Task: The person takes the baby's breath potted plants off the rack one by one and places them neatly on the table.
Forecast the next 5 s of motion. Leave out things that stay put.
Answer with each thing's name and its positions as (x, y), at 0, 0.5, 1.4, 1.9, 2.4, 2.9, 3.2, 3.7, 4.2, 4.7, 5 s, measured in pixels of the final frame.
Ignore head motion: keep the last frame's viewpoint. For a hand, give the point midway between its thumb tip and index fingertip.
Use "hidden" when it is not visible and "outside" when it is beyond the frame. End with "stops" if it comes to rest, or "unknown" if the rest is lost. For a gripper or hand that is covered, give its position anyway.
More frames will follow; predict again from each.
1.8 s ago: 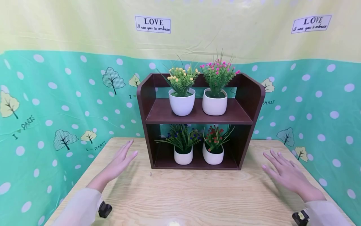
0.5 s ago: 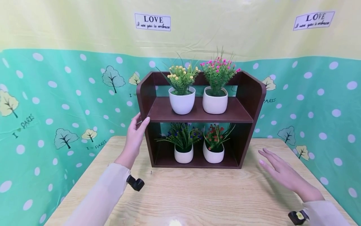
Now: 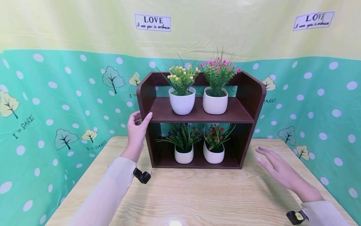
right hand: (257, 155) (253, 149) (237, 127) (228, 109) (225, 96) (220, 92) (218, 91) (217, 92) (218, 92) (221, 95) (222, 96)

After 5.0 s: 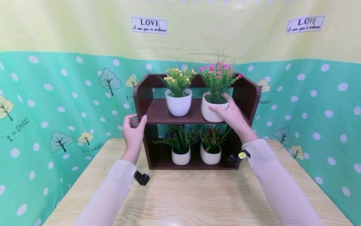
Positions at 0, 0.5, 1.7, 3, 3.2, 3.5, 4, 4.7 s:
pink-flowered plant in white pot: (215, 97) (220, 101) (242, 114) (270, 152) (273, 157) (278, 162) (280, 170) (285, 173)
right hand: (218, 98) (222, 101) (247, 117) (275, 156) (277, 161) (284, 166) (287, 170) (292, 175)

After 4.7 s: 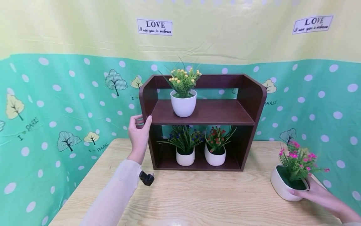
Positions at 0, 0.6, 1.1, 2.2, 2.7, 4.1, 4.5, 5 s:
right hand: (300, 177) (302, 177) (312, 167) (299, 138) (281, 131) (209, 111) (197, 102) (190, 97)

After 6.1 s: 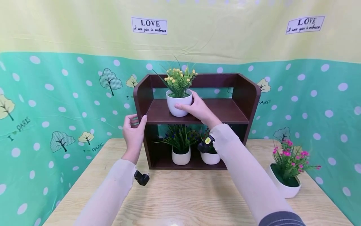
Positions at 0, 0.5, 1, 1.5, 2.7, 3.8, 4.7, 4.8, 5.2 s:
yellow-flowered plant in white pot: (179, 94) (180, 94) (183, 97) (193, 99) (217, 111) (238, 139) (254, 162) (255, 164) (254, 169)
right hand: (180, 96) (181, 97) (186, 99) (194, 102) (218, 116) (239, 145) (257, 169) (258, 170) (259, 174)

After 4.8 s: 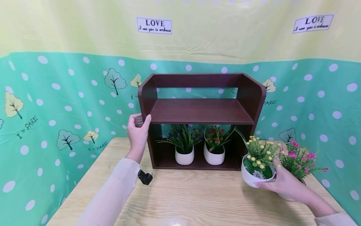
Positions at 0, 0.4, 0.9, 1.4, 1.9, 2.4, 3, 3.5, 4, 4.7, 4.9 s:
yellow-flowered plant in white pot: (259, 165) (258, 171) (258, 173) stops
right hand: (262, 172) (264, 176) (264, 179) (264, 179) (264, 179) (267, 175) (271, 165) (270, 153) (269, 140) (261, 119) (260, 115)

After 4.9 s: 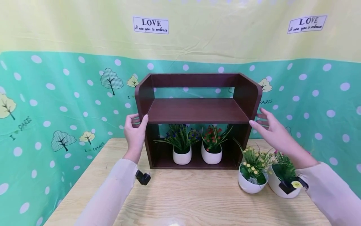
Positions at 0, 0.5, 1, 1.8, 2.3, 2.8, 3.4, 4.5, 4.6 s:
left hand: (140, 115) (140, 115) (140, 115) (140, 115) (139, 116) (149, 123) (174, 138) (203, 158) (204, 157)

